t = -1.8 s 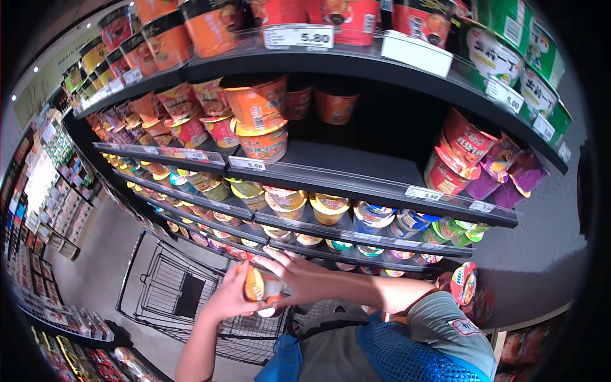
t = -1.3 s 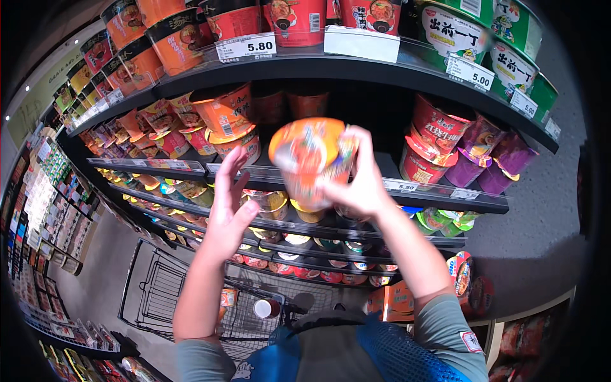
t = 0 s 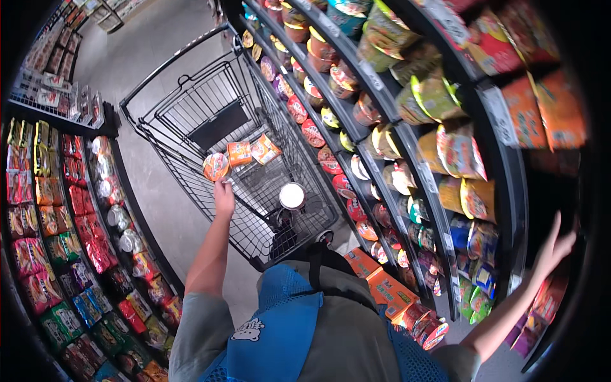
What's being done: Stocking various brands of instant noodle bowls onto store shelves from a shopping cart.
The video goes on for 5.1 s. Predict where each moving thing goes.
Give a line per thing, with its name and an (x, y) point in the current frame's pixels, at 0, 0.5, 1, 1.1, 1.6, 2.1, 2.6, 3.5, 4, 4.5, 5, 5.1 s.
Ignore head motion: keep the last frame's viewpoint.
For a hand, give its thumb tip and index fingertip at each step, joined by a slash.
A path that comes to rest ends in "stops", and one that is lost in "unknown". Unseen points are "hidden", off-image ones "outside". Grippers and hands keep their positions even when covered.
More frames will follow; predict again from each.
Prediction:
orange instant noodle bowl: (240, 153) (238, 153) (242, 151) (238, 152) (245, 153) (464, 264) (542, 194) hidden hidden hidden (538, 190) (538, 190)
orange instant noodle bowl: (264, 149) (264, 149) (264, 149) (264, 149) (264, 149) (264, 149) (264, 149) (264, 149) (264, 149) (253, 143) (293, 198) (386, 214)
orange instant noodle bowl: (216, 166) (216, 166) (216, 166) (216, 166) (216, 166) (216, 166) (216, 166) (216, 166) (218, 169) (217, 168) (235, 176) (258, 172)
left hand: (229, 184)/(223, 179) (246, 167)/(234, 145) (253, 153)/(236, 146) (250, 155)/(232, 148) (245, 161)/(228, 148) (394, 265)/(447, 263) (524, 198)/(551, 217) (261, 160)/(245, 143) (232, 175)/(212, 158) (236, 168)/(226, 156) (240, 174)/(235, 162) (252, 173)/(251, 153)
right hand: (562, 221)/(574, 216) (372, 282)/(378, 268) (360, 286)/(365, 275) (358, 288)/(362, 277) (363, 284)/(366, 271) (463, 303)/(502, 241) (543, 205)/(557, 204) (342, 273)/(347, 256) (268, 162)/(287, 162) (270, 133)/(269, 132) (294, 237)/(314, 193) (375, 271)/(424, 220)

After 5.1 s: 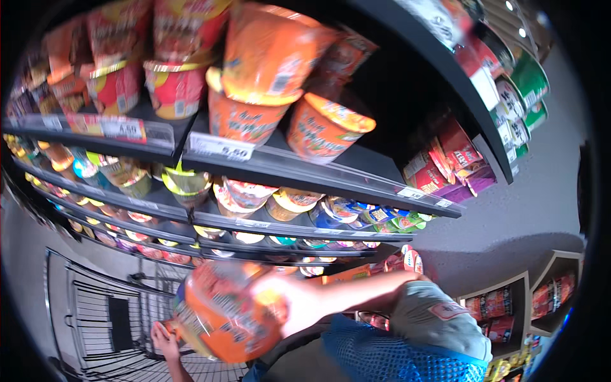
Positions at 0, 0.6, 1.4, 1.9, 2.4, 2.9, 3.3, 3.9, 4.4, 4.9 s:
orange instant noodle bowl: (229, 310) (363, 85) stops
orange instant noodle bowl: (170, 330) (227, 329) (431, 219) (374, 259) (354, 307) (333, 322) (297, 319) (351, 311) (397, 308) (409, 303)
red instant noodle bowl: (206, 317) (206, 317) (206, 317) (206, 317) (206, 317) (191, 325) (175, 324) (248, 299) (343, 254) (408, 145)
left hand: (169, 335)/(152, 323) (234, 367)/(157, 303) (417, 264)/(443, 202) (204, 304)/(205, 292) (196, 337)/(182, 336) (190, 330)/(179, 330) (159, 342)/(172, 324) (223, 337)/(237, 304) (310, 274)/(302, 230) (402, 169)/(381, 116)
right hand: (272, 343)/(248, 293) (360, 93)/(379, 63) (389, 267)/(421, 186) (361, 299)/(393, 237) (389, 340)/(358, 314) (340, 348)/(323, 330) (317, 294)/(288, 317) (363, 342)/(370, 271) (419, 316)/(387, 261) (412, 331)/(426, 268)

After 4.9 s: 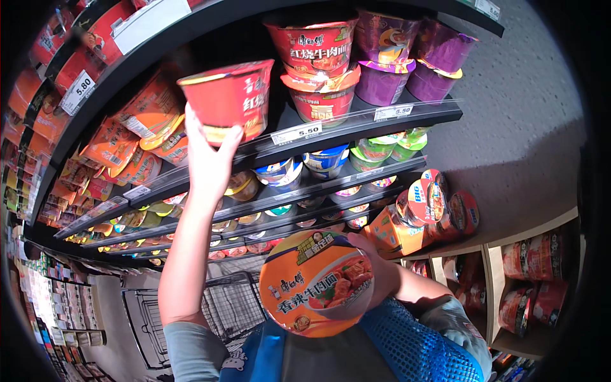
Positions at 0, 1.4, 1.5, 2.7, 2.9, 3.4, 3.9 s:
orange instant noodle bowl: (317, 283) (218, 110) (220, 110) (228, 112) stops
left hand: (242, 127)/(196, 99) (180, 263)/(175, 247) (181, 266)/(177, 251) (225, 127)/(221, 104) (226, 125)/(221, 104) (164, 153)/(148, 142) (224, 254)/(215, 247)
right hand: (345, 318)/(341, 233) (208, 135)/(248, 64) (208, 132)/(245, 67) (326, 111)/(340, 80) (338, 119)/(352, 89) (341, 174)/(347, 154) (320, 233)/(314, 221)

